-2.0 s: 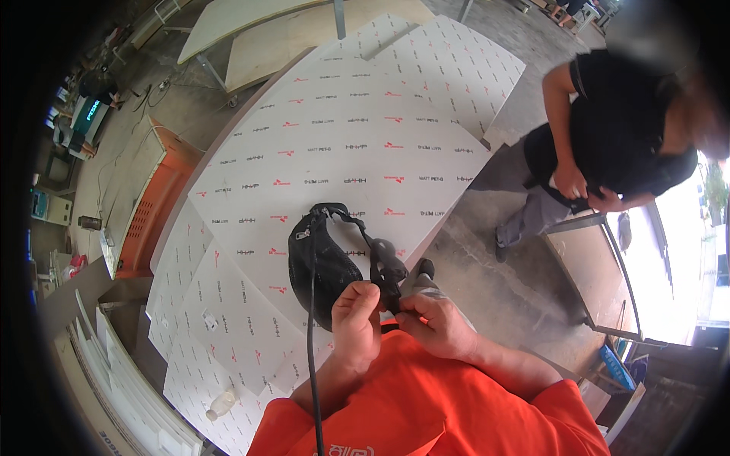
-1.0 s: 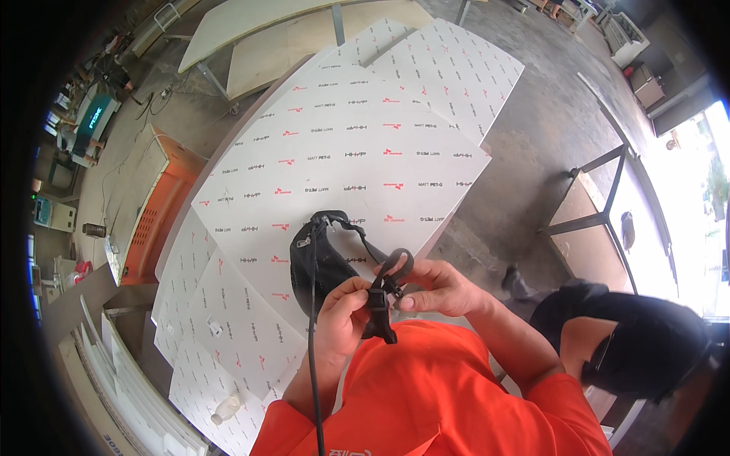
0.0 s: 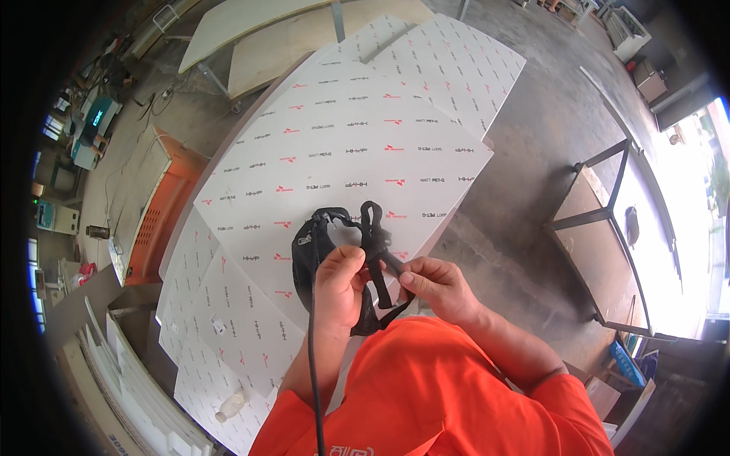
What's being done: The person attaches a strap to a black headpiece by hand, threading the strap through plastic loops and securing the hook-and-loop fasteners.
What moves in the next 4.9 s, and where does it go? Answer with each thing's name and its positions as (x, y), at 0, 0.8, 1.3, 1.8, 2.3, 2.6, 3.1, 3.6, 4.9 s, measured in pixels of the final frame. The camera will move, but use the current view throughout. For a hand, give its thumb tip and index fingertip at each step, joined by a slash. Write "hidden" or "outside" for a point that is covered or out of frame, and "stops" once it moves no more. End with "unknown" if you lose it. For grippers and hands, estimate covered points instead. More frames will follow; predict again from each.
black webbing strap with plastic buckle: (376, 253) (408, 272) (406, 287) (411, 291) (405, 286) (400, 295) (407, 296) stops
left hand: (356, 251)/(362, 255) (397, 278)/(398, 282) (392, 279)/(394, 285) (425, 298)/(411, 275) (403, 300)/(387, 278) (418, 311)/(402, 277) (415, 312)/(405, 278) (397, 302)/(398, 299) (397, 314)/(391, 288)
right hand: (406, 276)/(396, 278) (409, 255)/(415, 232) (416, 282)/(416, 278) (423, 289)/(423, 288) (449, 264)/(443, 268) (413, 290)/(412, 295) (419, 286)/(408, 288) (419, 292)/(408, 287) (422, 279)/(416, 282)

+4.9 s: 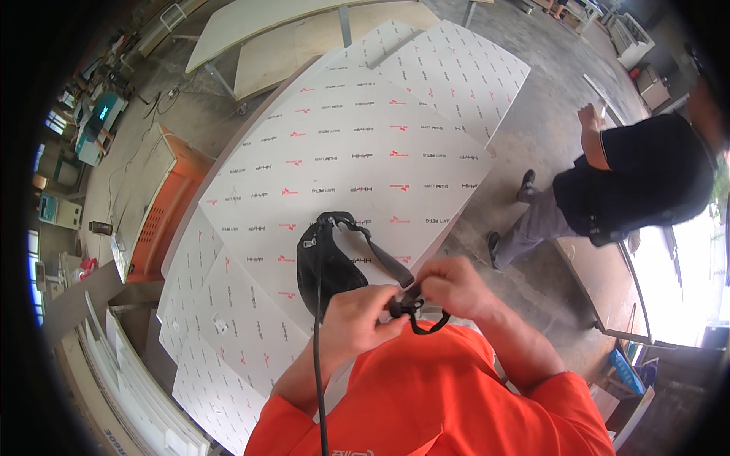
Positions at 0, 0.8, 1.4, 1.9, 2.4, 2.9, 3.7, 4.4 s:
black webbing strap with plastic buckle: (408, 304) (388, 269) (405, 266) (430, 244) (415, 236) (400, 262) (402, 264) (407, 260)
left hand: (400, 317)/(394, 291) (389, 282)/(394, 284) (407, 280)/(397, 265) (416, 288)/(401, 279) (399, 292)/(399, 286) (393, 282)/(399, 285) (392, 286)/(397, 282) (392, 274)/(392, 275)
right hand: (425, 283)/(419, 287) (402, 280)/(389, 261) (421, 251)/(409, 252) (454, 206)/(442, 207) (432, 197)/(424, 197) (416, 260)/(402, 268) (403, 284)/(397, 285) (412, 267)/(406, 274)

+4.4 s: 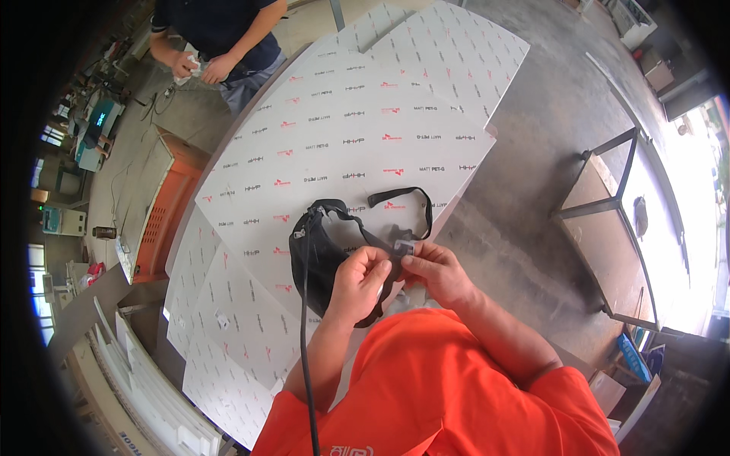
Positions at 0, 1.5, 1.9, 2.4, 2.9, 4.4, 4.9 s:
black webbing strap with plastic buckle: (401, 249) (394, 260) (415, 272) (406, 266) (398, 257) (406, 267) (415, 256)
left hand: (386, 263)/(387, 264) (387, 267)/(385, 267) (395, 306)/(387, 297) (394, 293)/(391, 287) (378, 285)/(378, 285) (403, 290)/(393, 291) (402, 288)/(398, 286)
right hand: (407, 256)/(401, 262) (395, 291)/(387, 289) (401, 293)/(392, 290) (399, 279)/(391, 270) (396, 272)/(390, 266) (410, 284)/(407, 277) (411, 269)/(408, 268)

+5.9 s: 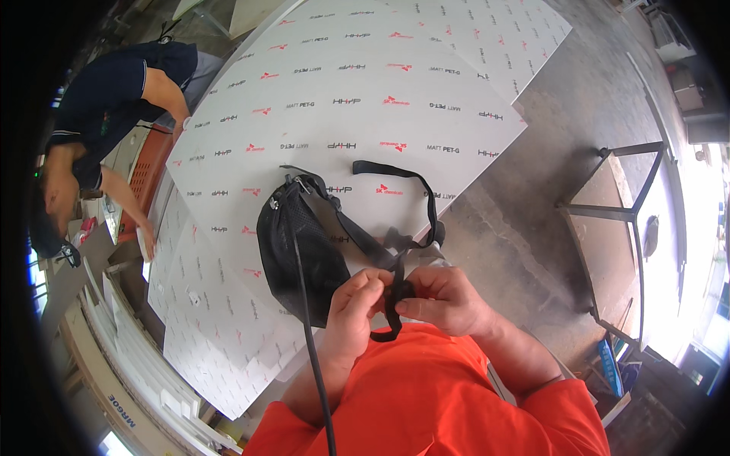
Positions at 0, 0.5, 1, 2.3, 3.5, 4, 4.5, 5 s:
black webbing strap with plastic buckle: (399, 283) (396, 297) (407, 294) (415, 285) (411, 281) (410, 288) (417, 276) (413, 274)
left hand: (382, 288)/(392, 285) (382, 291)/(395, 292) (401, 303)/(400, 308) (400, 281)/(401, 283) (412, 305)/(411, 296) (403, 306)/(400, 301) (403, 292)/(400, 294) (406, 293)/(404, 290)
right hand: (400, 307)/(400, 301) (408, 316)/(416, 312) (416, 311)/(413, 304) (427, 295)/(416, 295) (428, 296)/(423, 287) (437, 286)/(428, 289) (433, 272)/(432, 277) (419, 278)/(421, 283)

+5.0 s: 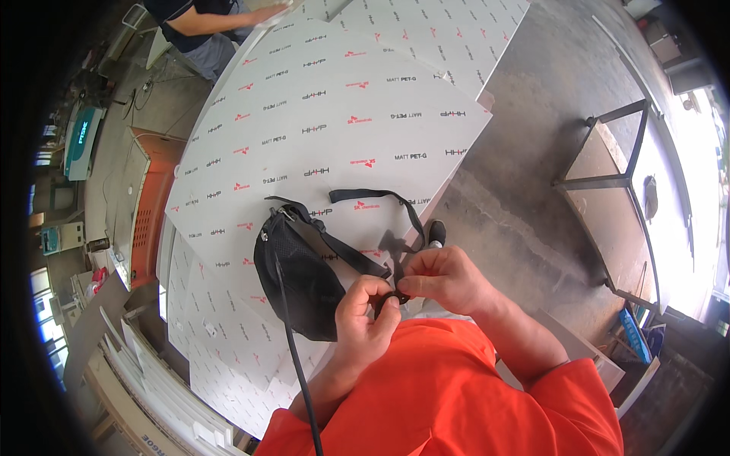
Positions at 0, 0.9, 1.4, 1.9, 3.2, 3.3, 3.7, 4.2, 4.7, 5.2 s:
black webbing strap with plastic buckle: (398, 279) (388, 276) (390, 276) (391, 281) (394, 280) (397, 277) (393, 281) (384, 281) (395, 275) (413, 254)
left hand: (394, 297)/(391, 295) (382, 285)/(388, 280) (383, 284)/(386, 277) (384, 287)/(386, 282) (392, 295)/(387, 284) (391, 290)/(390, 281) (386, 294)/(384, 285) (372, 278)/(371, 277) (386, 298)/(382, 295) (393, 305)/(389, 297)
right hand: (404, 282)/(408, 286) (408, 288)/(403, 283) (399, 299)/(401, 296) (409, 298)/(410, 296) (410, 298)/(409, 291) (410, 295)/(410, 288) (403, 296)/(401, 289) (385, 308)/(384, 302) (402, 267)/(401, 265) (425, 224)/(428, 219)

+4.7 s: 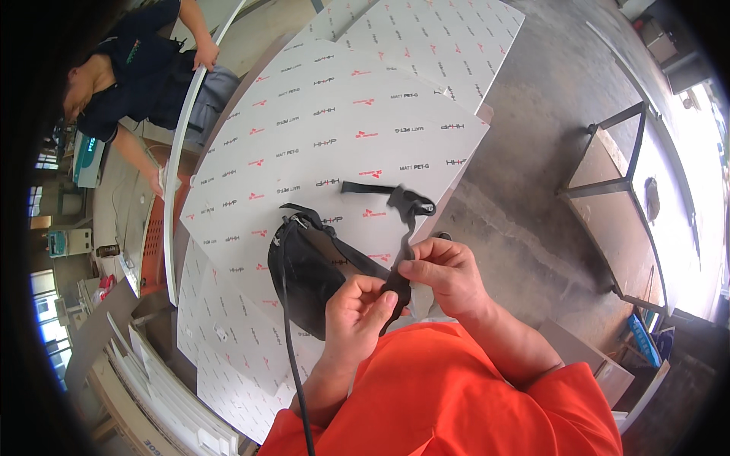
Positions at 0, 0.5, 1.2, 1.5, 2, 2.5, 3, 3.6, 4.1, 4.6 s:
black webbing strap with plastic buckle: (400, 274) (416, 255) (406, 241) (389, 239) (384, 219) (377, 215) (389, 212) (380, 204) (385, 211) (389, 209)
left hand: (392, 296)/(388, 294) (399, 303)/(395, 297) (400, 269)/(406, 265) (390, 268)/(398, 265) (397, 250)/(396, 241) (388, 240)/(380, 227) (387, 238)/(385, 233) (385, 214)/(370, 195) (386, 221)/(376, 205) (392, 228)/(387, 211)
right hand: (407, 266)/(406, 264) (427, 226)/(430, 221) (413, 212)/(408, 209) (398, 205)/(398, 218) (390, 213)/(390, 217) (392, 204)/(390, 212) (399, 192)/(416, 208) (390, 199)/(395, 197) (403, 208)/(404, 204) (414, 210)/(415, 212)

